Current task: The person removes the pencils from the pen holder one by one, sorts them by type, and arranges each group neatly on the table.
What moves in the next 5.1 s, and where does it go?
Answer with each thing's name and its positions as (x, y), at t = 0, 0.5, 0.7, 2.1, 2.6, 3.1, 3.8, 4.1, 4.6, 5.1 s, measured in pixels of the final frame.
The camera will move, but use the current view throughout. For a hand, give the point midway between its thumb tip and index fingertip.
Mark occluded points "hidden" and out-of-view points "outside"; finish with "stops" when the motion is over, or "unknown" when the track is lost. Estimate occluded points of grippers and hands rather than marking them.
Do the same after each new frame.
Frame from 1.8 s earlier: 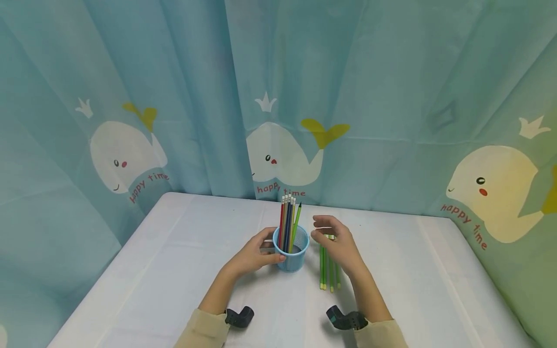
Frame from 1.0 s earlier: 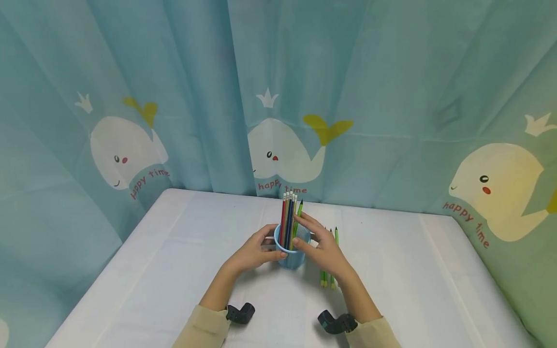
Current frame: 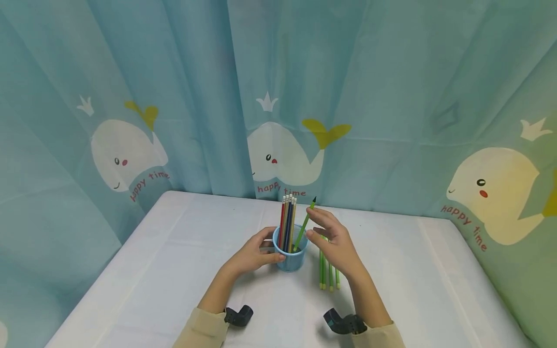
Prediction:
green pencil: (305, 224) (313, 219) (316, 220) (335, 226) (342, 227) (347, 229) (349, 240) (349, 250) (345, 258) (339, 258)
right hand: (307, 222) (320, 214) (324, 213) (341, 210) (347, 211) (350, 214) (351, 224) (348, 232) (346, 241) (345, 240)

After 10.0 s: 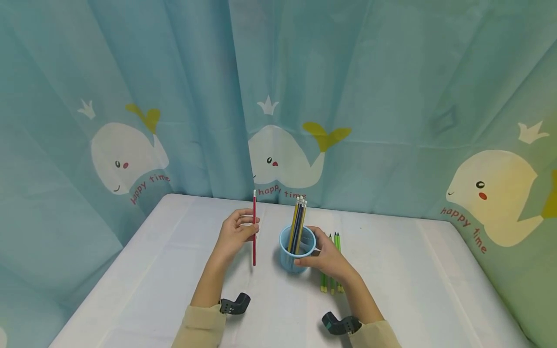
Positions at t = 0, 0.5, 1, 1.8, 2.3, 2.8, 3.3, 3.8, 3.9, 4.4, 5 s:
red pencil: (254, 228) (251, 232) (250, 237) (246, 248) (254, 248) stops
left hand: (256, 219) (253, 224) (253, 229) (249, 239) (250, 236) (266, 223) (288, 231) (299, 237) (299, 236) (297, 235) (296, 232)

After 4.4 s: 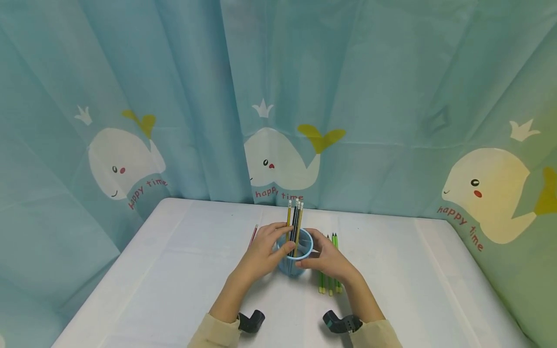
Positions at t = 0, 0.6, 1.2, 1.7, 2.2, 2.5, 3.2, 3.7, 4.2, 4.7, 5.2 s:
yellow pencil: (289, 227) (288, 229) (281, 222) (267, 218) (260, 219) (256, 217) (246, 224) (237, 230) (236, 238) (235, 241) (235, 246)
left hand: (294, 237) (292, 233) (283, 223) (270, 215) (258, 210) (255, 208) (244, 212) (240, 217) (239, 224) (239, 230) (239, 235)

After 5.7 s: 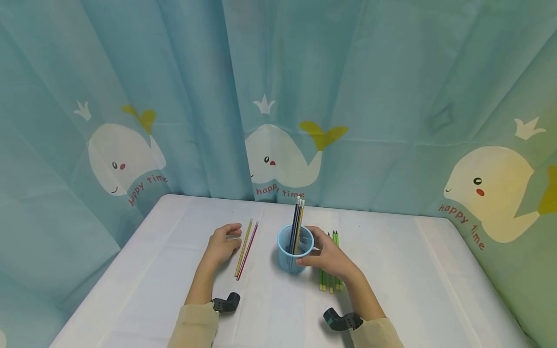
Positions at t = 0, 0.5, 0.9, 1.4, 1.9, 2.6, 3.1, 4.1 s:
left hand: (240, 233) (246, 226) (259, 224) (268, 222) (273, 217) (290, 219) (295, 226) (290, 220)

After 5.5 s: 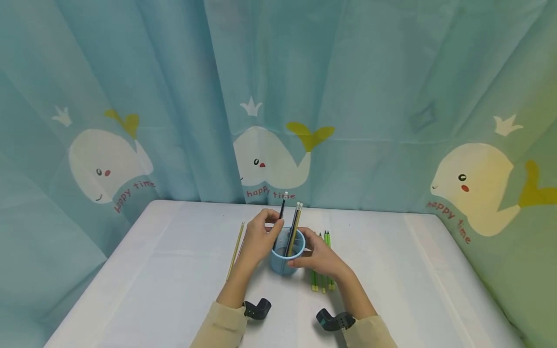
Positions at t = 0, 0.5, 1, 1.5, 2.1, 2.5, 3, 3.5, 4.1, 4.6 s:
dark striped pencil: (280, 220) (270, 211) (264, 210) (255, 214) (241, 217) (230, 220) (228, 226) (227, 235) (227, 240) (227, 244)
left hand: (281, 219) (269, 208) (263, 203) (254, 205) (241, 208) (231, 210) (229, 216) (227, 224) (228, 229) (229, 233)

